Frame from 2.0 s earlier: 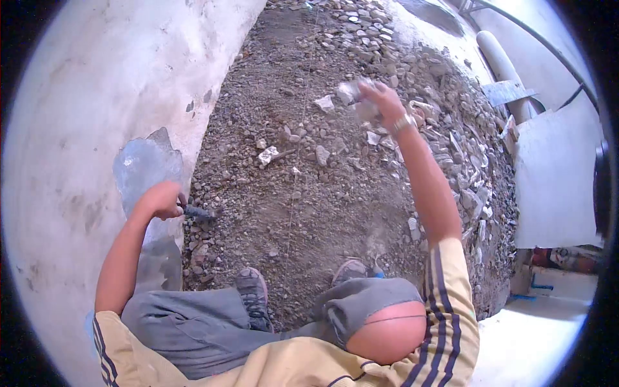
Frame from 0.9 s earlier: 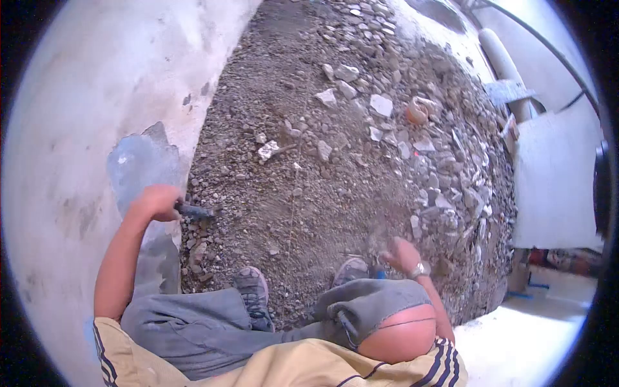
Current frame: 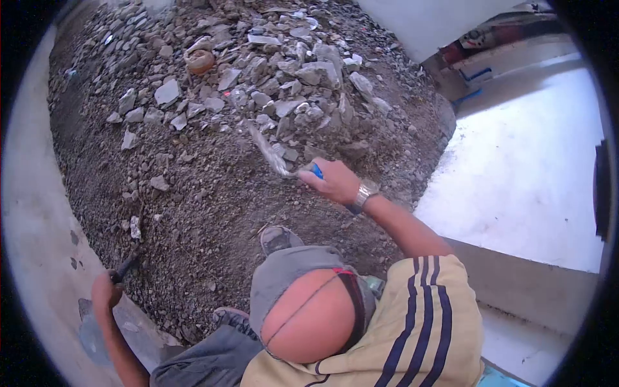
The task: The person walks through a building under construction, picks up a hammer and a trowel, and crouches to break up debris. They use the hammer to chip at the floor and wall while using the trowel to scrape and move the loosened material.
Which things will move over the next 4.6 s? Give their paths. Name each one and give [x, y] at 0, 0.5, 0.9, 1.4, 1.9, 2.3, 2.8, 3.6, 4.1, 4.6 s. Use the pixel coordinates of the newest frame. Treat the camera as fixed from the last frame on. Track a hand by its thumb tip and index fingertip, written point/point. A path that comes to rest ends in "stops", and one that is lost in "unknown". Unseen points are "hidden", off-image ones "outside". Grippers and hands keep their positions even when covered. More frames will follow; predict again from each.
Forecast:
claw hammer with dark handle: [126, 267] [124, 279] [101, 265] [165, 138] [232, 144] [242, 145] stops
trowel with blue handle: [280, 164] [302, 137] [347, 81] [322, 42] [349, 39] [391, 75] [375, 99] [369, 63] [372, 73] [373, 79]
irregular flat concrete slab: hidden hidden hidden hidden hidden hidden hidden [279, 51] [284, 56] [235, 24]
left hand: [118, 287]/[115, 277] [119, 299]/[112, 289] [112, 289]/[108, 282] [159, 217]/[141, 174] [221, 178]/[226, 156] [330, 62]/[341, 49] [334, 78]/[331, 65] [263, 53]/[248, 61] [288, 58]/[278, 51] [242, 18]/[241, 21]
right hand: [305, 175]/[319, 171] [330, 146]/[347, 145] [353, 97]/[361, 102] [332, 52]/[342, 59] [370, 54]/[388, 66] [417, 103]/[437, 113] [403, 123]/[426, 129] [391, 73]/[401, 64] [394, 70]/[402, 61] [399, 79]/[405, 68]

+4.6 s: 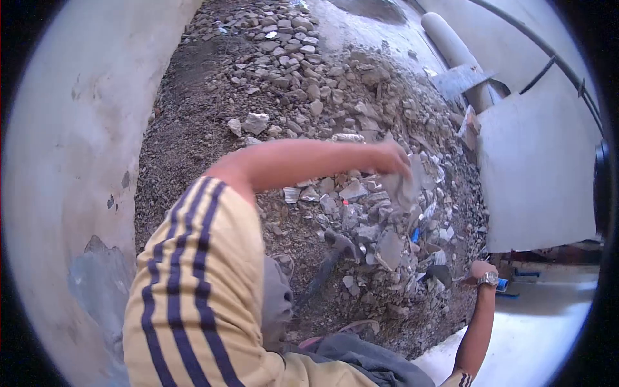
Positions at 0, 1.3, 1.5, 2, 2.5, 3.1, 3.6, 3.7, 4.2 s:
trowel with blue handle: [450, 278] [449, 279] [448, 279] [446, 280] [456, 287] [446, 281] [442, 288] stops
irregular flat concrete slab: [402, 182] [243, 89] [244, 89] [249, 93] [249, 91] [247, 97] stops
rectangular tile piece: [399, 175] [399, 175] [399, 175] [399, 175] [399, 175] [400, 176] [343, 94] [311, 85] [272, 97]
left hand: [410, 178]/[404, 171] [246, 108]/[241, 104] [246, 107]/[240, 103] [250, 110]/[247, 108] [250, 107]/[246, 106] [399, 175]/[399, 164] [328, 90]/[325, 80] [296, 87]/[291, 80] [363, 145]/[368, 140]
right hand: [466, 281]/[476, 273] [460, 287]/[473, 282] [459, 287]/[471, 284] [459, 289]/[469, 287] [461, 293]/[469, 288] [460, 289]/[467, 287] [451, 301]/[460, 300] [451, 301]/[458, 301] [452, 300]/[461, 296]

